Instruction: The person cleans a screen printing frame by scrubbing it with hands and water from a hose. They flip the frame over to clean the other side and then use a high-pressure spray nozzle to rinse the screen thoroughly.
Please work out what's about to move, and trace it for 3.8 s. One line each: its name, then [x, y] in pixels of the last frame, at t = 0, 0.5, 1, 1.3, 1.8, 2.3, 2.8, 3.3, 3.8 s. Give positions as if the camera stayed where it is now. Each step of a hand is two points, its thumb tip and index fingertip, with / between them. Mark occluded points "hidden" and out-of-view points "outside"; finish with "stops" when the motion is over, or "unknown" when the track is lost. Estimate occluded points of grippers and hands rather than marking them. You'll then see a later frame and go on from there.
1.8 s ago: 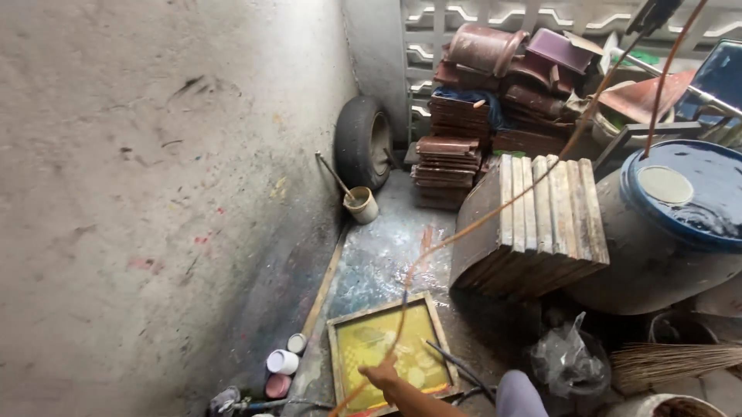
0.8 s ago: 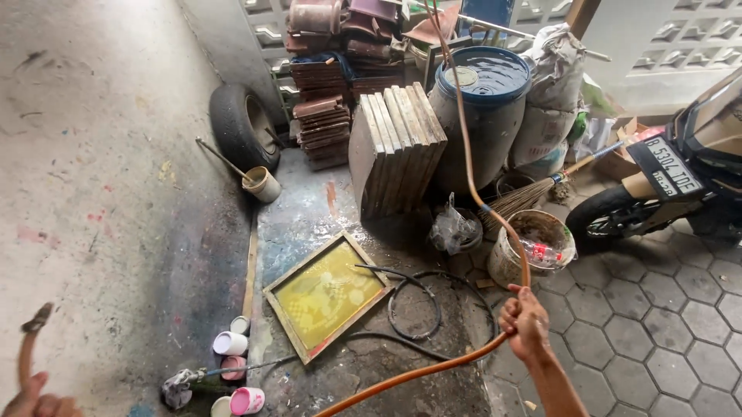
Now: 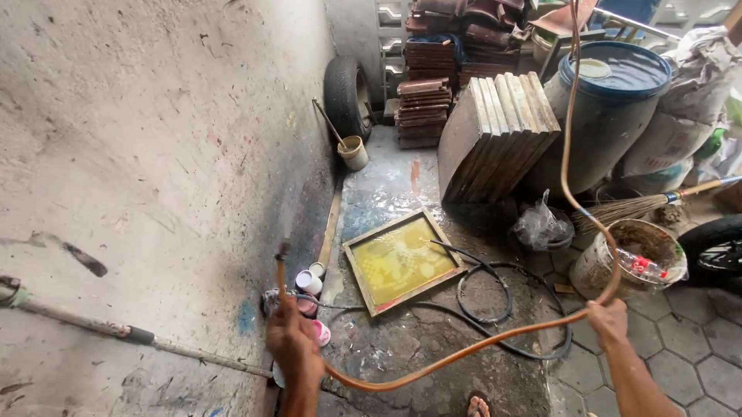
orange hose with spray nozzle: [441, 364] [436, 277] [460, 281] [456, 304] [436, 254] [436, 243] [438, 264] [434, 266] [426, 259]
white tap handle: [274, 294] [274, 294] [274, 294] [274, 294] [258, 318] hidden hidden hidden [290, 282]
left hand: [294, 302]/[300, 302] [448, 280]/[456, 289] [350, 286]/[346, 293] [286, 292]/[278, 303] [253, 315]/[247, 321] [307, 287]/[303, 263] [403, 272]/[395, 264] [387, 267]/[372, 260] [383, 322]/[382, 315]
right hand: [587, 300]/[590, 299] [453, 302]/[440, 295] [464, 291]/[460, 300] [456, 309]/[454, 306] [439, 264]/[442, 271] [438, 253]/[445, 261] [443, 274]/[450, 281] [441, 275]/[447, 282] [431, 268]/[436, 274]

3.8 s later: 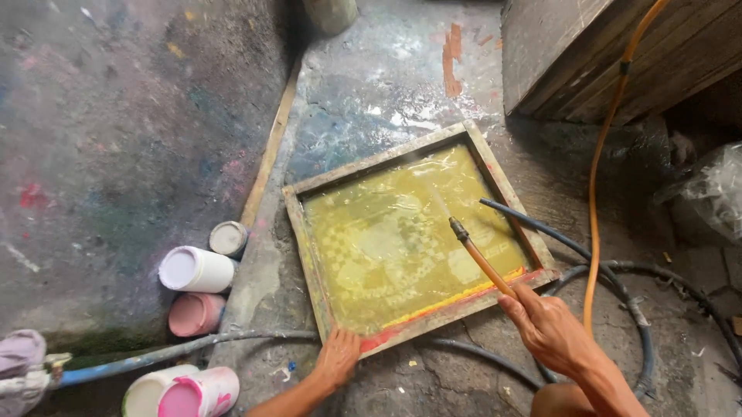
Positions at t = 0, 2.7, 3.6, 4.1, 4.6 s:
wooden screen printing frame with yellow mesh: [415, 240] [118, 190] [108, 210] [114, 210] [121, 210]
orange hose with spray nozzle: [487, 268] outside [145, 390] [141, 351] [138, 346]
left hand: [357, 362]/[357, 346] outside outside outside outside
right hand: [503, 301]/[511, 316] outside outside/[175, 400] [173, 394]/[166, 364] [170, 386]/[162, 362]

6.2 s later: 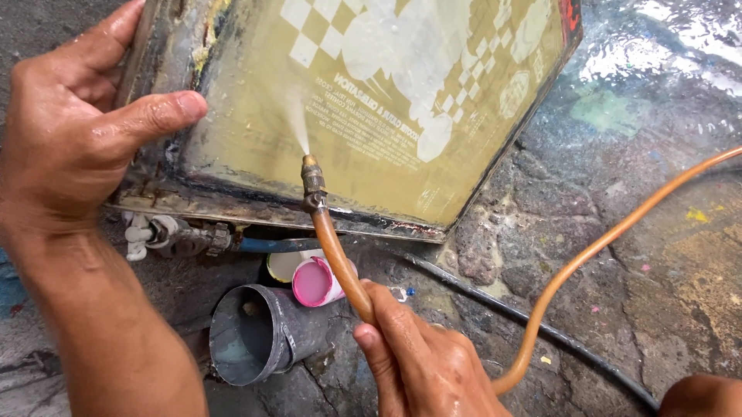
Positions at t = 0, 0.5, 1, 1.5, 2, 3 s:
wooden screen printing frame with yellow mesh: [354, 87] [355, 88] [354, 88] [353, 92] [347, 96] [337, 92]
orange hose with spray nozzle: [339, 261] [348, 271] [357, 281] [349, 279] [363, 279] [378, 284]
left hand: [208, 101]/outside [206, 97]/outside [202, 92]/outside [194, 89]/outside [183, 91]/[169, 7] [168, 89]/[147, 6]
right hand: [363, 331]/[357, 283] [369, 338]/[366, 293] [376, 343]/[373, 301] [371, 341]/[366, 299] [381, 338]/[378, 297] [394, 340]/[395, 299]

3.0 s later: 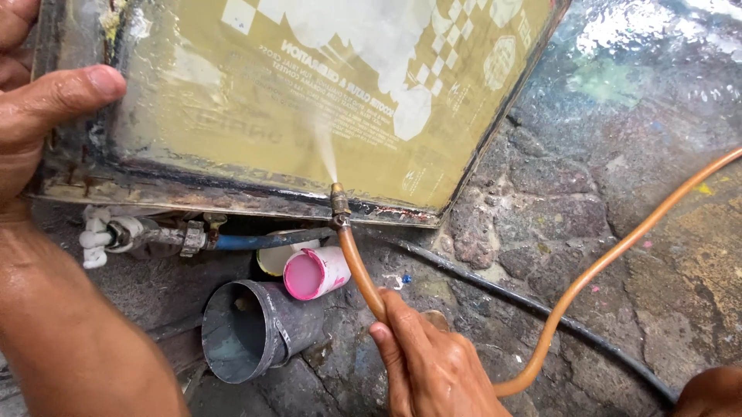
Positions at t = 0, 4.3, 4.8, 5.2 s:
wooden screen printing frame with yellow mesh: [307, 70] hidden [323, 57] [326, 53]
orange hose with spray nozzle: [359, 273] [367, 279] [345, 284] [325, 275]
right hand: [377, 332]/[377, 289] [393, 337]/[392, 298] [373, 343]/[371, 305] [355, 345]/[354, 298]

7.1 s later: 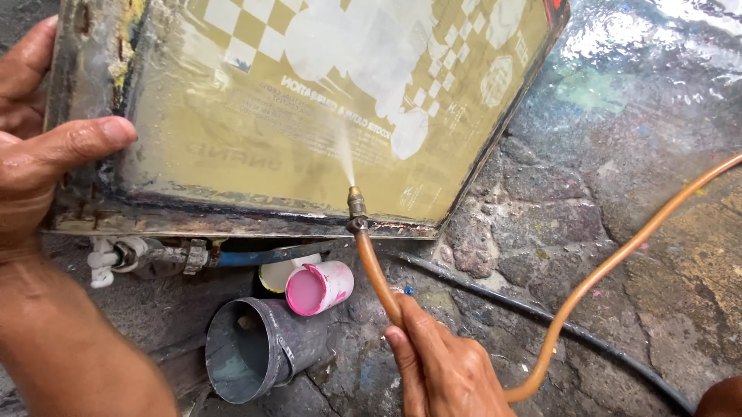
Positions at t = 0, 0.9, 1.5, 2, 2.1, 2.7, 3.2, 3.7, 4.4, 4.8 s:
wooden screen printing frame with yellow mesh: [313, 87] [308, 85] [307, 87] [315, 80] [317, 77] [321, 71] [329, 69] stops
orange hose with spray nozzle: [376, 277] [404, 274] [402, 277] [372, 285] [369, 285] [332, 287] [329, 266] [321, 254] [306, 239] [325, 229]
left hand: [127, 123]/[67, 19] [115, 128]/[51, 28] [112, 131]/[45, 34] [137, 123]/[80, 18] [141, 122]/[78, 16] [153, 132]/[80, 26] [157, 133]/[94, 29] stops
right hand: [394, 334]/[393, 293] [416, 324]/[412, 295] [419, 332]/[414, 296] [395, 348]/[392, 307] [391, 349]/[390, 307] [359, 356]/[361, 309] [352, 336]/[351, 286] [345, 325]/[341, 275] [329, 316]/[320, 262] [348, 304]/[336, 257]

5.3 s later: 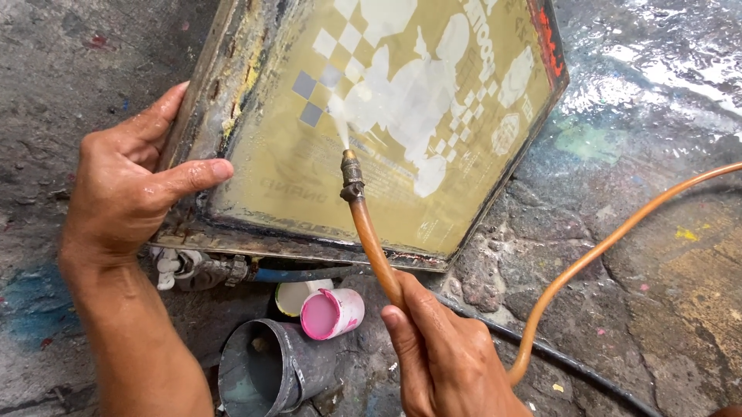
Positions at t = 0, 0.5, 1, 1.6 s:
orange hose with spray nozzle: [374, 253] [374, 269] [382, 260] [380, 272]
right hand: [391, 316]/[386, 274] [391, 330]/[385, 290] [398, 323]/[393, 287] [398, 329]/[392, 290]

